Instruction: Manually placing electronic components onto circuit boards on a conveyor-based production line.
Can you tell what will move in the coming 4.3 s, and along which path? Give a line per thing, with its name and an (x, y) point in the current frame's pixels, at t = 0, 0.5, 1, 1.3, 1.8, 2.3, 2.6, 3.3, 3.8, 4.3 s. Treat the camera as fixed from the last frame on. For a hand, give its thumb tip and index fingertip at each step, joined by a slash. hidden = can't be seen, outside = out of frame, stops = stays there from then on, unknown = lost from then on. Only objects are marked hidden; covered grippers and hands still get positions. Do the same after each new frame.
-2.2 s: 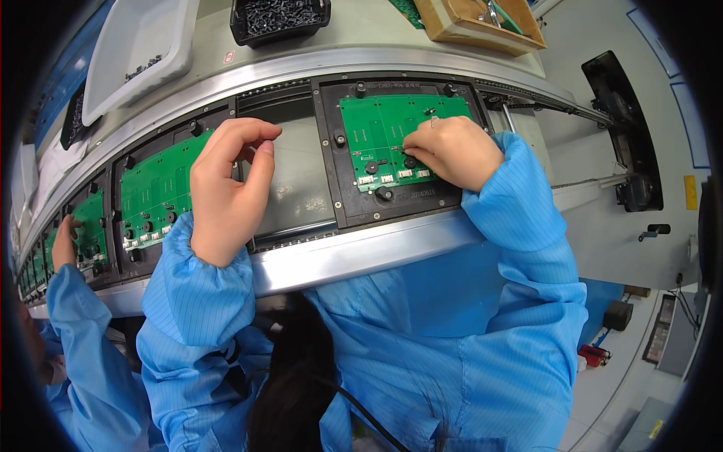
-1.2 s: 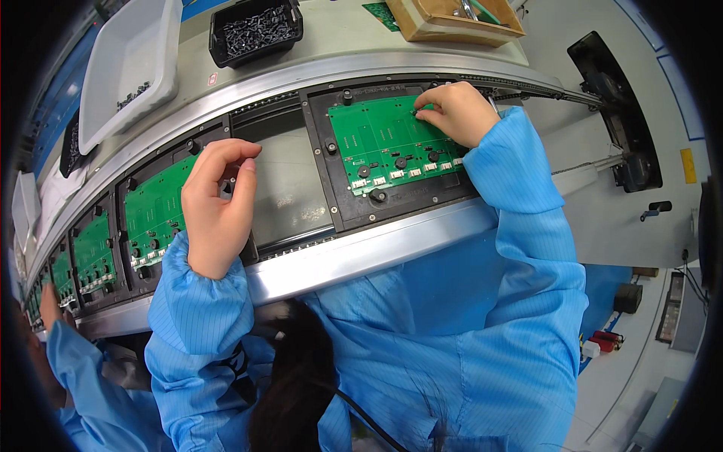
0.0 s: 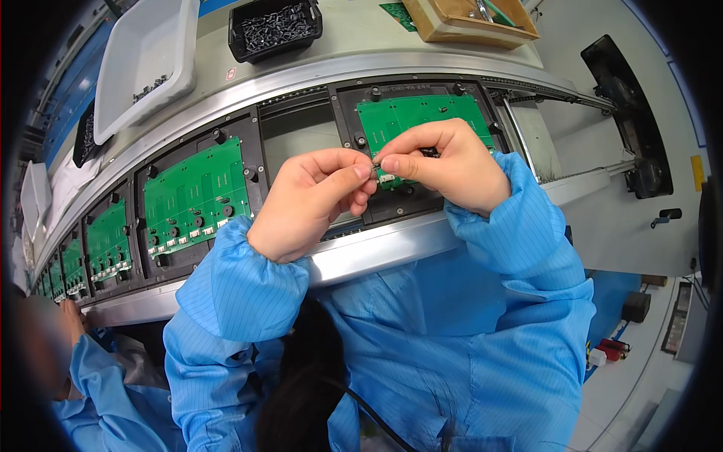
small black capacitor: (375, 165) (372, 154) (384, 152) (381, 153) (380, 151) (381, 151) (382, 152) (383, 148) hidden hidden
left hand: (361, 169)/(373, 173) (347, 158)/(362, 164) (327, 158)/(345, 160) (321, 158)/(340, 161) (316, 163)/(335, 162) (310, 166)/(329, 165) unknown
right hand: (383, 165)/(376, 161) (389, 154)/(381, 148) (394, 152)/(394, 149) (393, 151)/(392, 147) (397, 150)/(395, 146) (396, 149)/(391, 145) (395, 152)/(390, 148) (399, 146)/(394, 141) (451, 116)/(447, 108) (449, 104)/(443, 94)

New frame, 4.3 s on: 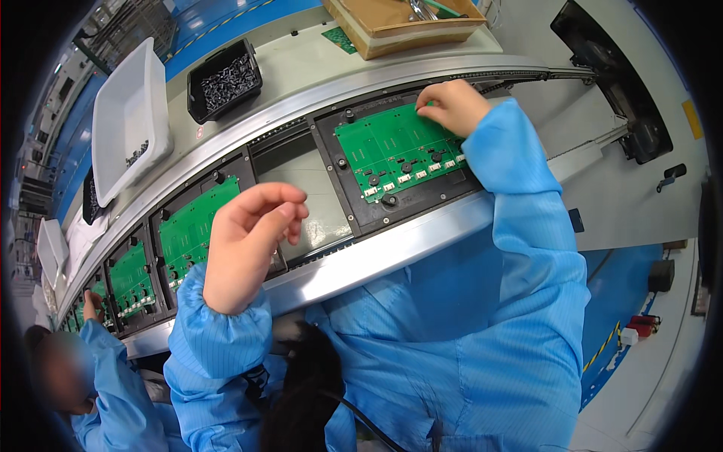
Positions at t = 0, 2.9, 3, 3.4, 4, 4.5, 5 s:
left hand: (288, 209)/(301, 195) (412, 139)/(405, 143) (422, 142)/(415, 143) (442, 136)/(435, 134) (478, 124)/(471, 126) (510, 115)/(502, 111) (324, 322)/(324, 316)

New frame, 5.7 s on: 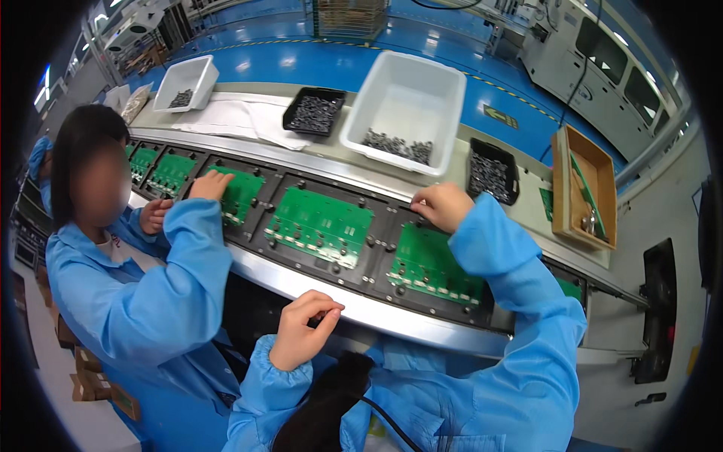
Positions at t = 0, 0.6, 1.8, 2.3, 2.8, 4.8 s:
handful of small black capacitors: hidden (376, 172) hidden (471, 321) (471, 335) (517, 323)
left hand: (336, 310)/(341, 306) (315, 287)/(319, 280) (344, 296)/(351, 291) (455, 330)/(466, 319) (465, 335)/(475, 329) (466, 292)/(465, 291)
right hand: (422, 199)/(422, 196) (377, 169)/(376, 178) (526, 233)/(522, 238) (491, 302)/(472, 290) (490, 315)/(463, 302) (521, 307)/(513, 316)

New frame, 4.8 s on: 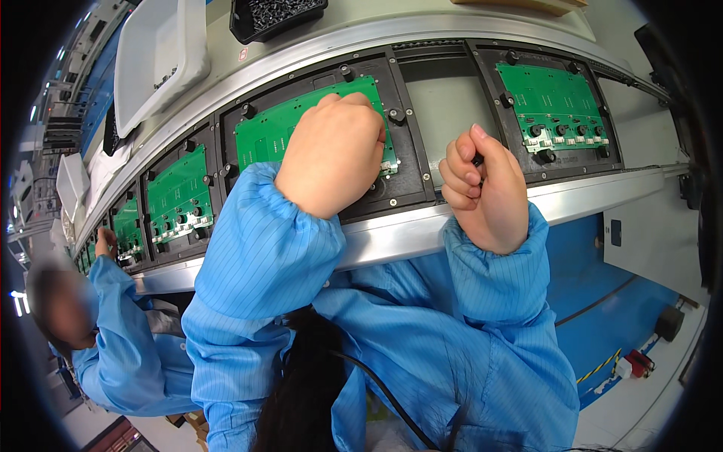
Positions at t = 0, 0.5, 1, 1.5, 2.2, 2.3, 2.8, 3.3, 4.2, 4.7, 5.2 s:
handful of small black capacitors: (478, 162) (474, 163) (471, 163) (469, 163) (457, 160) (464, 172) hidden hidden (432, 160) (426, 161) (421, 162)
left hand: (366, 145)/(367, 144) (361, 140)/(360, 135) (355, 139)/(352, 141) (365, 134)/(364, 132) (416, 149)/(426, 137) (436, 164)/(449, 151) (436, 178)/(447, 161) (322, 139)/(329, 130) (333, 154)/(335, 150) (331, 156)/(337, 148) (340, 156)/(339, 153)
right hand: (473, 129)/(461, 153) (470, 130)/(459, 156) (466, 130)/(458, 156) (465, 125)/(458, 151) (483, 123)/(433, 107) (482, 126)/(427, 110) (475, 125)/(422, 111) unknown

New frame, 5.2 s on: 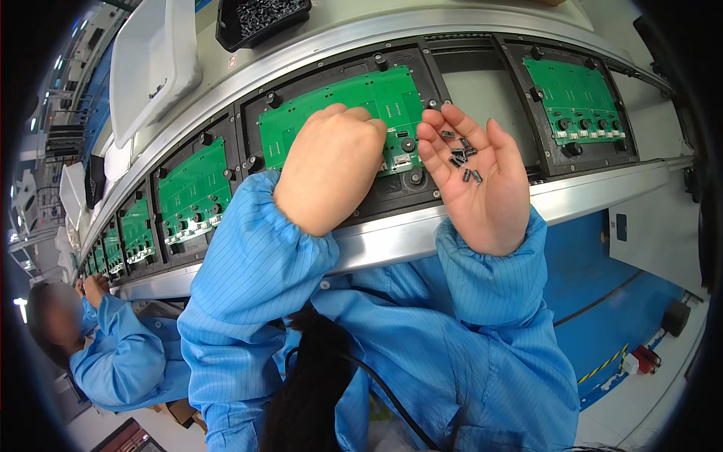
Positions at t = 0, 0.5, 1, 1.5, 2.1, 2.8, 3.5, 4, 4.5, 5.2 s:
handful of small black capacitors: (462, 156) (459, 157) (460, 153) (485, 156) (435, 186) (455, 174) (448, 178) (443, 181) (437, 181) (428, 183)
left hand: (374, 148)/(372, 146) (364, 147)/(369, 140) (359, 137)/(363, 133) (348, 124)/(351, 114) (372, 148)/(381, 133) (325, 155)/(329, 150) (327, 155)/(325, 154) (328, 156)/(327, 153) (326, 149)/(326, 144) (300, 144)/(303, 140)
right hand: (495, 122)/(445, 107) (493, 123)/(445, 108) (493, 122)/(447, 105) (516, 130)/(464, 101) (474, 144)/(405, 128) (488, 139)/(429, 114) unknown

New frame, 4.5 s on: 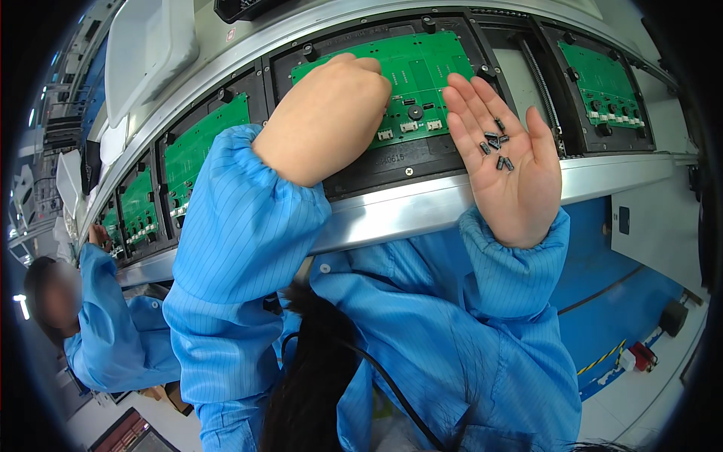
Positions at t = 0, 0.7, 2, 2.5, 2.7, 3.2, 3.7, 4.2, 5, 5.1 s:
handful of small black capacitors: (495, 144) (487, 144) (473, 144) (466, 145) (463, 145) hidden hidden hidden (436, 149) (439, 149)
left hand: (373, 104)/(373, 101) (348, 96)/(349, 93) (325, 131)/(325, 125) (323, 126)/(324, 119) (321, 125)/(323, 117) unknown

